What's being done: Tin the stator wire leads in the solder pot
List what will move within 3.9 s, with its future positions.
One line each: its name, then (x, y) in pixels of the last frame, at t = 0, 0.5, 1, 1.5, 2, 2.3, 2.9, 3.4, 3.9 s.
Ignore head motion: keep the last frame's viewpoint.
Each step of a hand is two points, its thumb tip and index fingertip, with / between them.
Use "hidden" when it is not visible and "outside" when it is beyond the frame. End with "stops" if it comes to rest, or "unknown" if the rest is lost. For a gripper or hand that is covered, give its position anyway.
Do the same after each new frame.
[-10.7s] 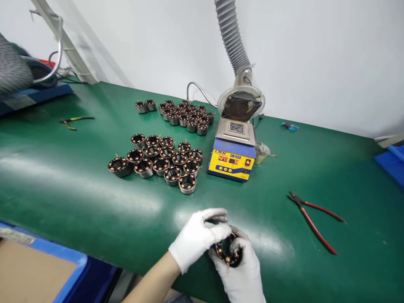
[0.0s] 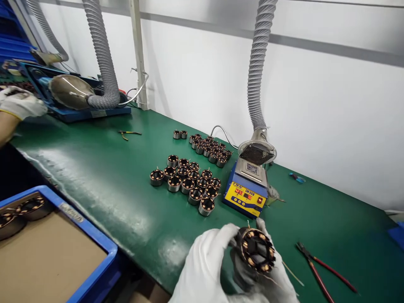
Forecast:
copper-wound stator: (255, 252) (263, 288) outside (276, 301) (271, 300) (271, 297) (260, 287) (256, 293) (226, 258)
red-handled cutting pliers: (318, 268) (313, 253) outside outside outside outside outside (297, 296) (294, 267)
left hand: (243, 274)/(236, 230) outside/(262, 260) outside/(286, 294) outside/(289, 287) (272, 297)/(283, 283) (268, 282)/(280, 282) (262, 278)/(271, 287) (252, 293)/(268, 279) (226, 266)/(233, 257)

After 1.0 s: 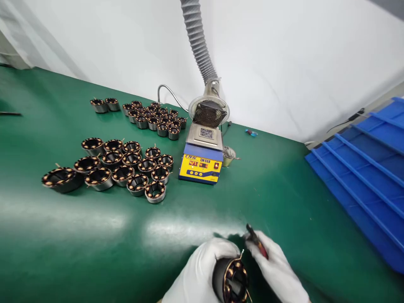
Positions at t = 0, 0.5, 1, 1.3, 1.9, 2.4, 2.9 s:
copper-wound stator: (230, 280) (224, 283) (220, 285) (219, 284) (210, 273) (205, 282) (184, 241)
red-handled cutting pliers: (257, 242) (255, 273) (256, 266) (251, 270) (246, 267) (249, 241) (248, 214)
left hand: (244, 299)/(236, 261) (229, 279)/(237, 262) (223, 275)/(231, 262) (217, 266)/(228, 261) (211, 263)/(222, 264) (204, 280)/(217, 262) (186, 248)/(190, 239)
right hand: (251, 241)/(246, 236) (256, 276)/(238, 263) (261, 271)/(238, 245) (258, 275)/(234, 251) (276, 271)/(245, 238) (264, 246)/(246, 226) (244, 216)/(250, 209)

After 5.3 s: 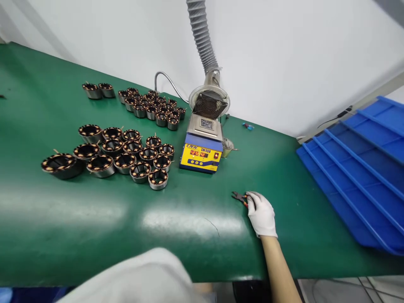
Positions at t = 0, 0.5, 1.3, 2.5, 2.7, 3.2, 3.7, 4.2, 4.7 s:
copper-wound stator: (158, 179) (158, 179) (158, 178) (209, 244) (205, 251) (197, 229) (201, 229) (199, 232) (205, 229)
right hand: (249, 197)/(246, 193) (249, 197)/(245, 193) (241, 209)/(243, 198) (219, 223)/(223, 229) (253, 205)/(249, 206) (206, 225)/(196, 222) (210, 218)/(196, 219) (208, 224)/(197, 223) unknown

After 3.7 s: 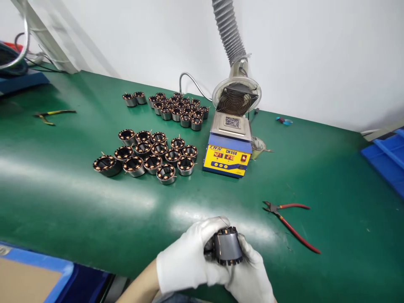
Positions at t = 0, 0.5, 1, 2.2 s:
copper-wound stator: (227, 247) (227, 249) (233, 246) (216, 243)
left hand: (226, 278)/(233, 227) (228, 229)/(230, 222) (231, 275)/(233, 228) (206, 209)/(203, 198)

